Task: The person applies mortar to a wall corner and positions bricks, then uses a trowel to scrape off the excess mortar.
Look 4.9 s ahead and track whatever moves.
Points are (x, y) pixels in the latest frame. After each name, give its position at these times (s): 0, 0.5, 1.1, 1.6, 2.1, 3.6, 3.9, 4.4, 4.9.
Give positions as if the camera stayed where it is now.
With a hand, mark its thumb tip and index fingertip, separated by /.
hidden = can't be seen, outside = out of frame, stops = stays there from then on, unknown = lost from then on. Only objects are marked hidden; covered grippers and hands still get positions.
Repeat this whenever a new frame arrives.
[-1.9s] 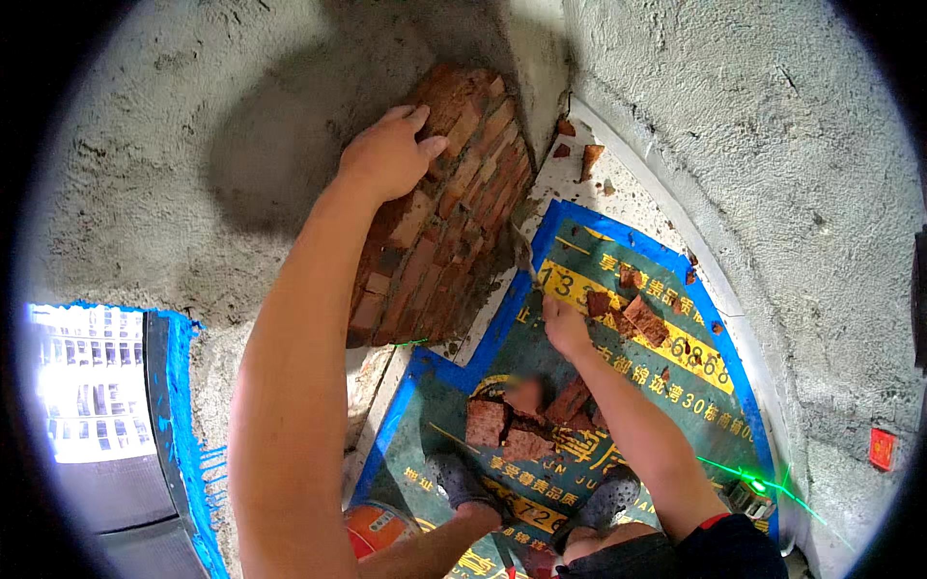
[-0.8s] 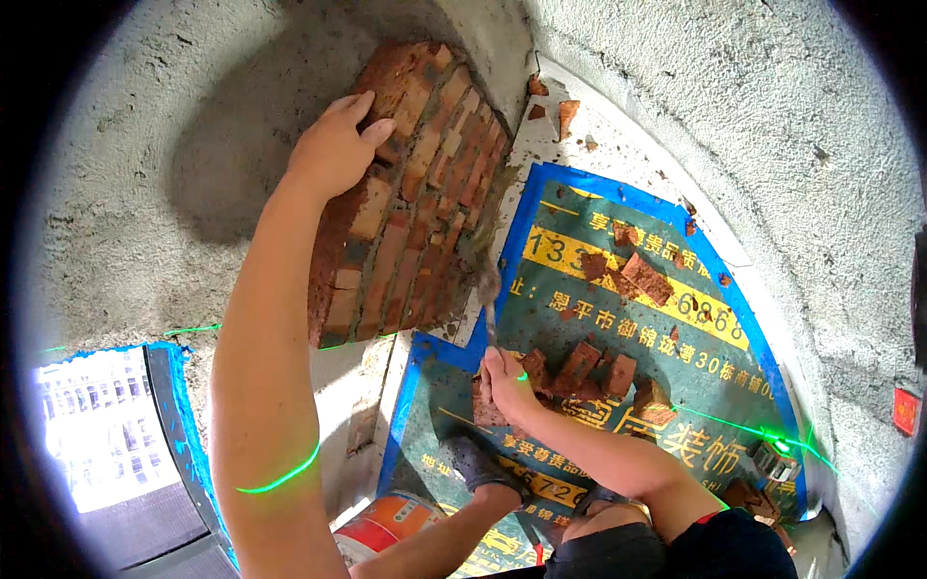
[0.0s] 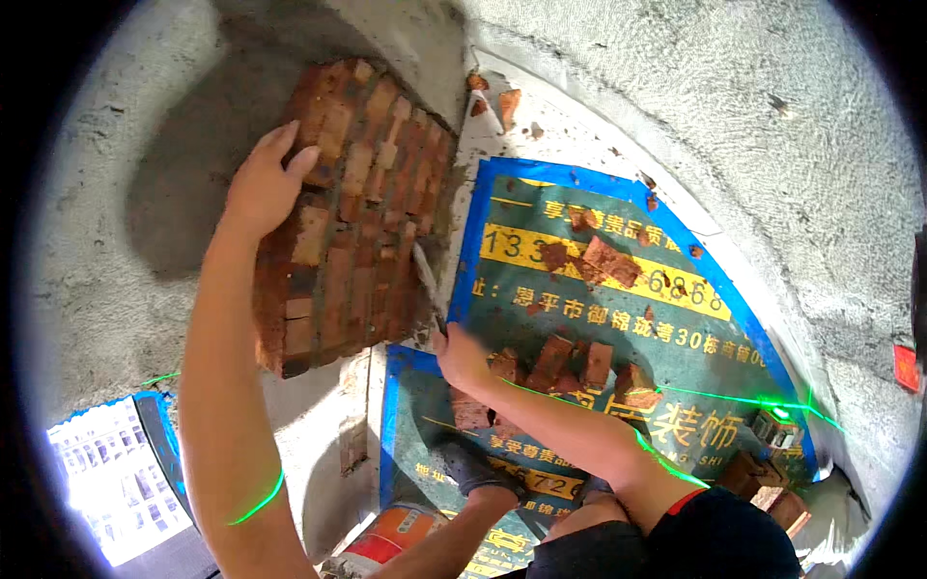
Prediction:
steel bricklaying cleaver trowel: (426, 278) (441, 407) (503, 460) (539, 466) (517, 454) (461, 280) (453, 280) (439, 287) (446, 266)
small red brick piece: (597, 365) (597, 365) (595, 361) (596, 325) (427, 241) (409, 254) (409, 254) hidden hidden
left hand: (311, 148)/(291, 123) (306, 147)/(288, 121) (593, 394)/(589, 373) (590, 346)/(591, 324) (446, 255)/(443, 254) (303, 278)/(272, 234) stops
right hand: (436, 333)/(449, 335) (496, 450)/(501, 436) (570, 491)/(576, 479) (573, 486)/(582, 479) (575, 486)/(584, 478) (448, 337)/(443, 357) (452, 343)/(446, 358) (434, 336)/(438, 354) (445, 327)/(458, 324)

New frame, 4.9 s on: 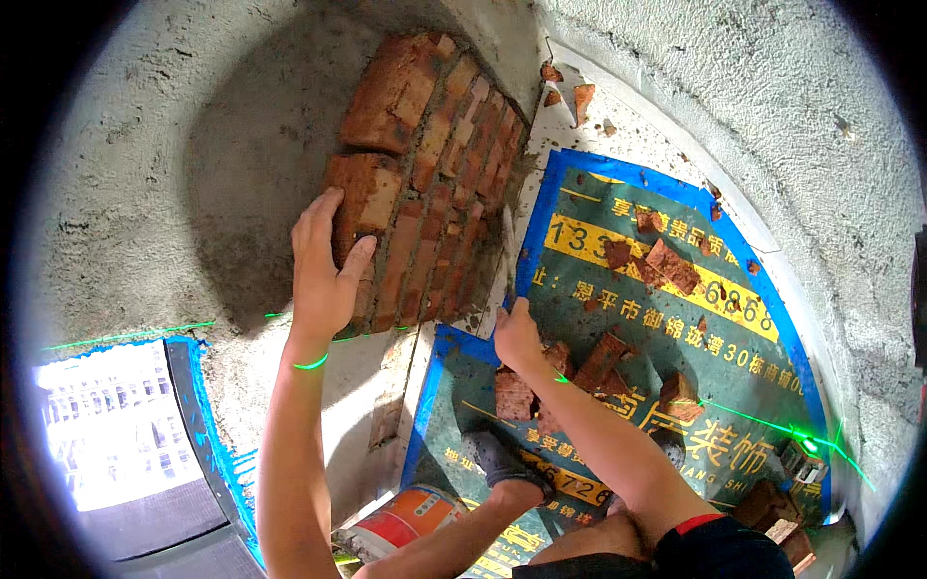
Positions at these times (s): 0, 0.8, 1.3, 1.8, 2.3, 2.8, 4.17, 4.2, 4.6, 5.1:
steel bricklaying cleaver trowel: (508, 252) (485, 327) (483, 320) (494, 282) (474, 274) (527, 229) (349, 511) (318, 564) outside (351, 551)
right hand: (500, 313)/(513, 312) (464, 356)/(466, 362) (462, 385)/(459, 392) (474, 323)/(494, 319) (450, 344)/(463, 345) (526, 292)/(528, 301) outside/(471, 541) outside outside (361, 549)/(356, 546)

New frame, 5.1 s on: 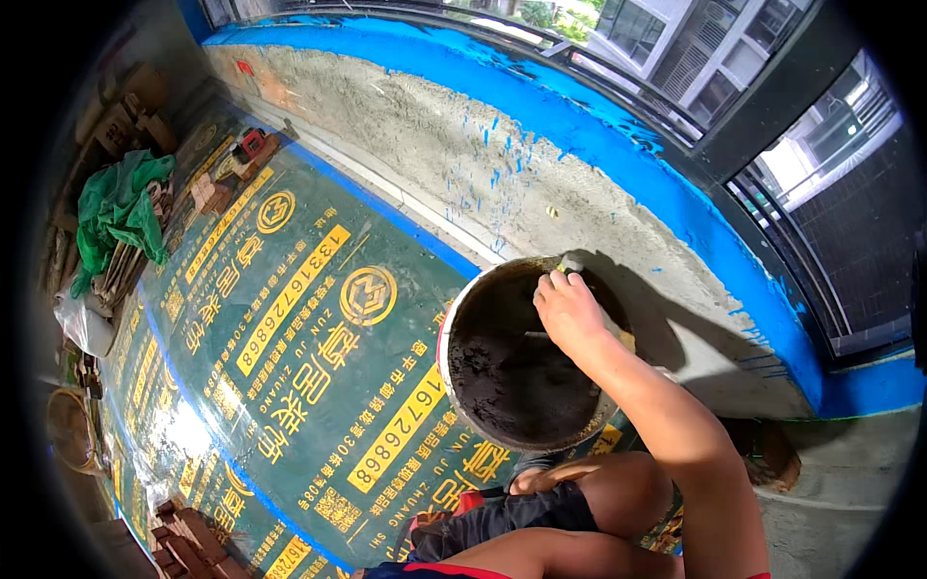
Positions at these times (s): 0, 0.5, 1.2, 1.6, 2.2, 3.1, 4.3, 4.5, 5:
steel bricklaying cleaver trowel: (733, 494) (723, 513) hidden hidden hidden (682, 523) hidden hidden hidden
green-handled square trowel: (550, 326) (541, 388) (546, 335) (533, 354) (631, 390) (805, 488) (542, 346) (532, 356) (530, 361)
left hand: (717, 542)/(714, 541) (717, 558)/(715, 556) (706, 576)/(701, 575) (696, 575)/(688, 575) (681, 569)/(673, 578) (676, 548)/(672, 553) (688, 578)/(678, 576) (688, 574)/(678, 574) (675, 572)/(665, 574)
right hand: (552, 309)/(546, 292) (589, 388)/(594, 381) (567, 364)/(571, 358) (553, 392)/(561, 381) (655, 452)/(655, 438) (799, 474)/(793, 476) (573, 384)/(573, 377) (558, 385)/(561, 371) (589, 399)/(581, 378)

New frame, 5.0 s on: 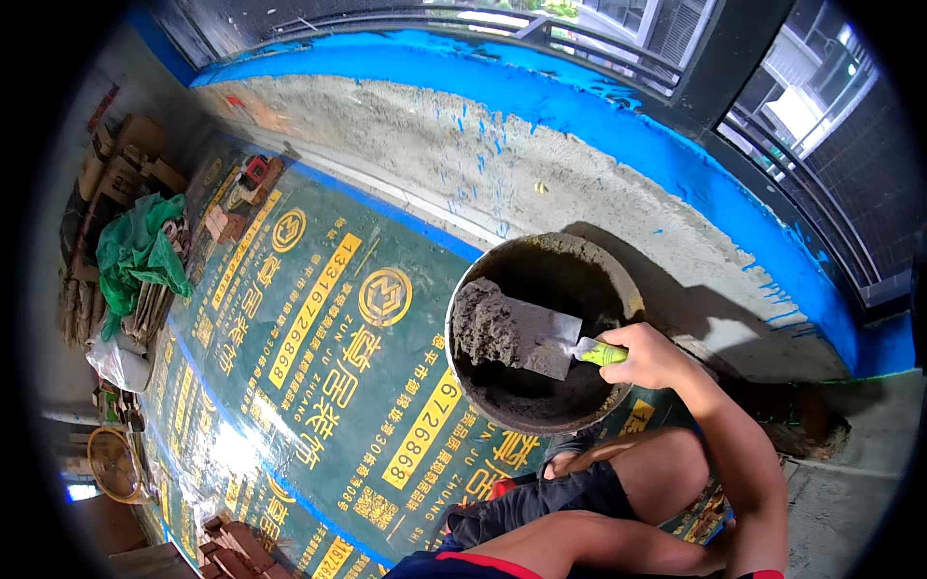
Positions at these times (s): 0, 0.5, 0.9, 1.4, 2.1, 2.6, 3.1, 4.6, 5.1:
steel bricklaying cleaver trowel: hidden (695, 492) (712, 502) (715, 498) (702, 498) (709, 499) (718, 502) stops
green-handled square trowel: (546, 342) (767, 449) (831, 465) (853, 450) (842, 453) (863, 456) (805, 478) (805, 467) (842, 467)
left hand: (716, 553)/(706, 555) (694, 535)/(687, 539) (704, 545)/(695, 547) (708, 540)/(701, 542) (686, 536)/(681, 542) (691, 535)/(687, 545) (700, 533)/(696, 540) stops
right hand: (610, 375)/(601, 354) (776, 511)/(772, 494) (838, 490)/(835, 496) (846, 482)/(842, 487) (836, 481)/(843, 479) (837, 498)/(847, 495) (779, 474)/(779, 475) (797, 454)/(796, 456) (802, 487)/(808, 490)

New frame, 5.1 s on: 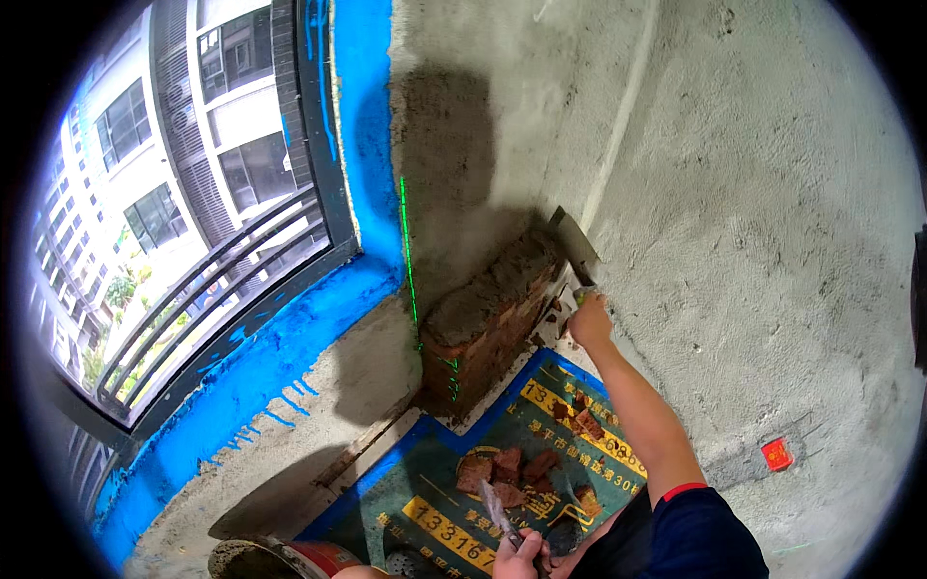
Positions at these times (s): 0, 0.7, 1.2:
green-handled square trowel: (575, 246) (553, 259) (542, 270)
right hand: (579, 313)/(587, 300) (594, 297)/(588, 287) (580, 302)/(575, 292)

